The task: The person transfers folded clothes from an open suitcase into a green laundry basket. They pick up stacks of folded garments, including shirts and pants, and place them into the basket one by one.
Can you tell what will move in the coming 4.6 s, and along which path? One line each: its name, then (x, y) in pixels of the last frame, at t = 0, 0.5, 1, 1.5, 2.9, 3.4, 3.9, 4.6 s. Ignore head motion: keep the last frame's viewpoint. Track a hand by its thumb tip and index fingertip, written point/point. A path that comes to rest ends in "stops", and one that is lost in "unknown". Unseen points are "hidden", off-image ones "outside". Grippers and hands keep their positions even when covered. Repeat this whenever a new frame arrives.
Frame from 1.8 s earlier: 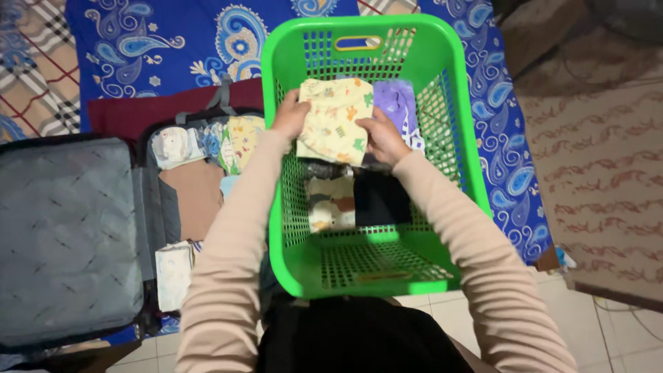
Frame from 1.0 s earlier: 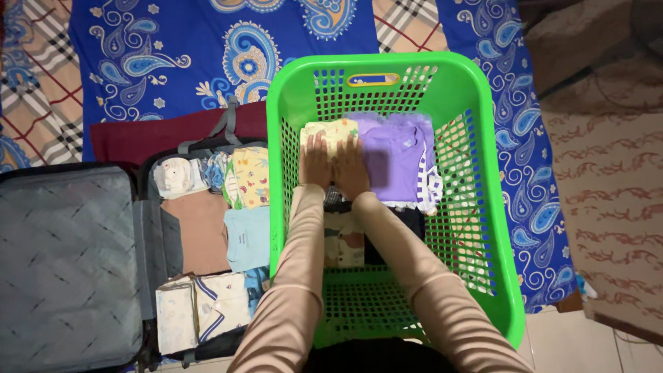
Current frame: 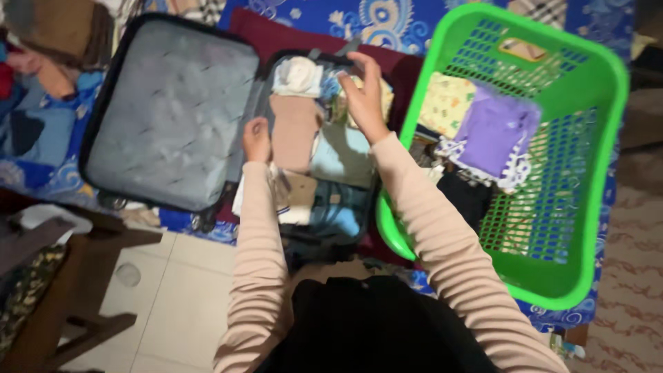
white shirt with navy-striped collar: (294, 197) (294, 197) (277, 199) (292, 203) (412, 192) (406, 195) (398, 194) (419, 182)
left hand: (264, 119)/(262, 116) (252, 197)/(243, 192) (280, 216)/(273, 201) (273, 198)/(260, 188) (398, 174)/(390, 155) (395, 197)/(403, 172) (394, 190)/(406, 178) (473, 137)/(491, 110)
right hand: (341, 76)/(350, 56) (267, 169)/(270, 167) (285, 196)/(294, 177) (292, 201)/(299, 189) (425, 197)/(421, 192) (418, 198)/(424, 194) (401, 212)/(400, 190) (431, 158)/(432, 147)

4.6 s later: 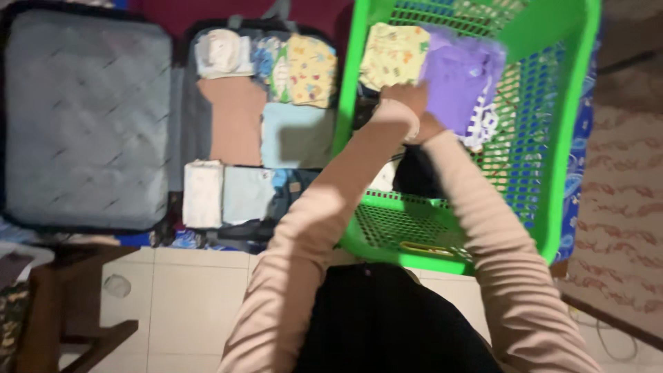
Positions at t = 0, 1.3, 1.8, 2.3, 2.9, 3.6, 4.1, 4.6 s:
pale blue-grey folded shirt: (248, 195) (248, 195) (252, 200) (256, 205) (255, 208) (262, 215) (334, 236) (456, 143)
left hand: (428, 105)/(443, 69) (276, 234)/(275, 227) (272, 239)/(272, 230) (277, 232)/(279, 227) (271, 220)/(275, 217) (250, 218)/(264, 209) (312, 221)/(314, 187) (426, 125)/(430, 115)
right hand: (390, 132)/(390, 118) (275, 215)/(267, 198) (274, 201)/(271, 172) (268, 193)/(276, 185) (264, 200)/(264, 189) (289, 223)/(287, 212) (374, 234)/(369, 197) (475, 153)/(480, 136)

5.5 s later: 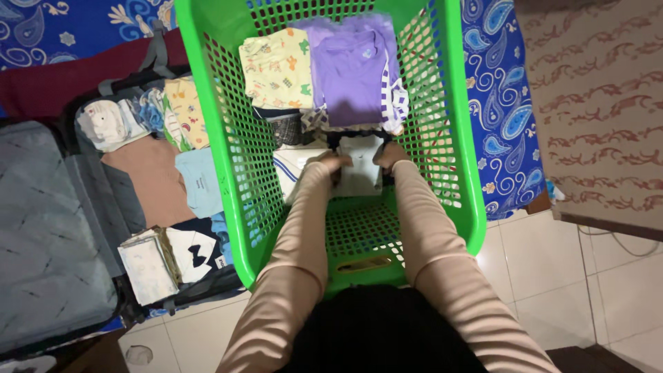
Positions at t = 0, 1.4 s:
left hand: (350, 164)/(339, 161) (349, 145)/(338, 147)
right hand: (375, 159)/(383, 161) (361, 181)/(352, 147)

